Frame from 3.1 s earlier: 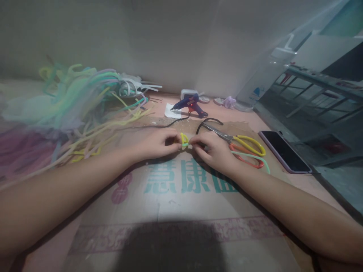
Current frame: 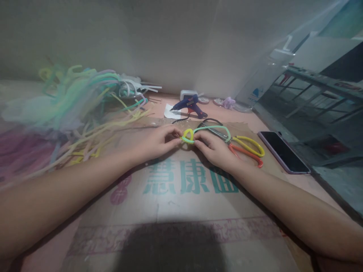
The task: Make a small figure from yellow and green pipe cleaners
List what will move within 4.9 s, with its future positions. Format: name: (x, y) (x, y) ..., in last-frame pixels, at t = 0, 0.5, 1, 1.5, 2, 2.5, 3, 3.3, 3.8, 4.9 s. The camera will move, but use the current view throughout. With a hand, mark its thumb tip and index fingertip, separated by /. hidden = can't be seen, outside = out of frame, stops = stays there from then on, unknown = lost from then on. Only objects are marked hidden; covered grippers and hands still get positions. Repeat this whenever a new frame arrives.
left hand: (182, 141)/(183, 138) (177, 131)/(173, 133) (178, 135)/(172, 137) (180, 139)/(182, 140) (182, 144)/(183, 145) (181, 144)/(183, 145) (181, 142)/(181, 143) (179, 140)/(180, 142) stops
right hand: (195, 141)/(191, 143) (195, 141)/(192, 143) (195, 142)/(191, 143) (195, 141)/(191, 141) (196, 141)/(191, 142) (193, 144)/(190, 144) (195, 140)/(190, 140) (198, 136)/(192, 135) (199, 141)/(192, 134) (198, 141)/(193, 138)

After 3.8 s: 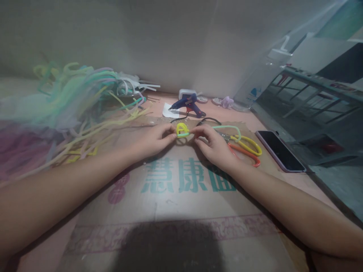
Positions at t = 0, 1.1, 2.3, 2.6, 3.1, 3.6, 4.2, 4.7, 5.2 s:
yellow and green pipe cleaner figure: (183, 131) (183, 133) (184, 137) (186, 137) (184, 137) stops
left hand: (177, 136)/(177, 137) (176, 137)/(176, 138) (178, 140)/(180, 136) (180, 144)/(184, 140) (181, 144)/(184, 142) (183, 144)/(184, 144) (185, 145)/(182, 146) (180, 144)/(181, 146) (178, 145)/(181, 147)
right hand: (198, 140)/(190, 134) (197, 140)/(191, 137) (191, 141)/(189, 141) (191, 140)/(189, 142) (192, 143)/(186, 142) (190, 144)/(187, 144) stops

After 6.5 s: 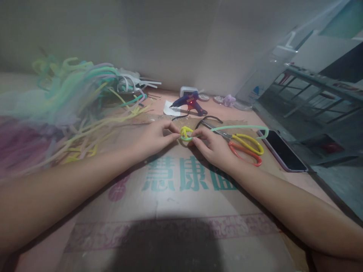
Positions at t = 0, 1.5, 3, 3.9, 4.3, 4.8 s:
left hand: (179, 135)/(177, 136) (176, 136)/(180, 136) (182, 143)/(182, 144) (180, 142)/(179, 144) (181, 141)/(186, 139) (182, 143)/(182, 144)

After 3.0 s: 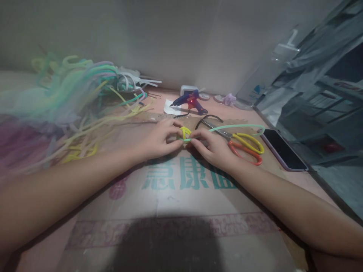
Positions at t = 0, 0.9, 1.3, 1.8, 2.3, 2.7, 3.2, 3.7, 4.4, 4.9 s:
right hand: (193, 141)/(190, 140) (193, 140)/(189, 140) (194, 139)/(191, 139) (194, 139)/(191, 138) (195, 135)/(190, 131) (194, 138)/(190, 137) (194, 138)/(190, 136) (194, 137)/(192, 136) (194, 138)/(191, 138) (193, 138)/(192, 140)

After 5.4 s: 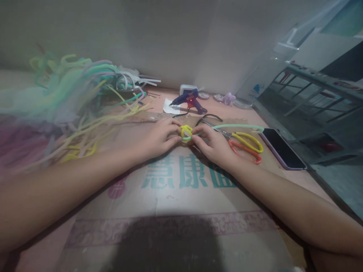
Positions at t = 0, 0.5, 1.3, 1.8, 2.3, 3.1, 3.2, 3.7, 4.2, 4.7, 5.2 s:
left hand: (183, 137)/(185, 138) (184, 139)/(185, 140) (184, 140)/(185, 140) (182, 138)/(184, 140) (182, 138)/(184, 139) (179, 135)/(178, 134) (179, 135)/(179, 135) (182, 138)/(180, 138) (182, 137)/(181, 138) (181, 135)/(185, 134) (181, 138)/(185, 139)

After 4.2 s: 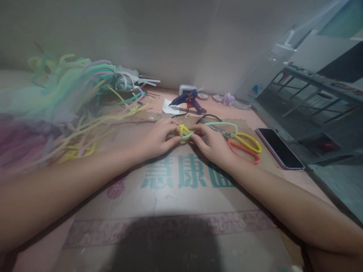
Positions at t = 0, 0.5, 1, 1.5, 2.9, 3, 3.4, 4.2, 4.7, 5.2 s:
left hand: (181, 137)/(180, 138) (180, 135)/(184, 134) (180, 138)/(184, 139) (182, 140)/(185, 138) (186, 145)/(186, 141) (186, 144)/(184, 142) (185, 144)/(182, 144) (186, 143)/(187, 137) (181, 136)/(176, 136) (176, 133)/(179, 132)
right hand: (193, 136)/(189, 131) (193, 137)/(188, 136) (193, 137)/(190, 138) (192, 137)/(190, 137) (193, 133)/(193, 137) (193, 133)/(193, 138) (192, 134)/(192, 139) (193, 134)/(192, 138) stops

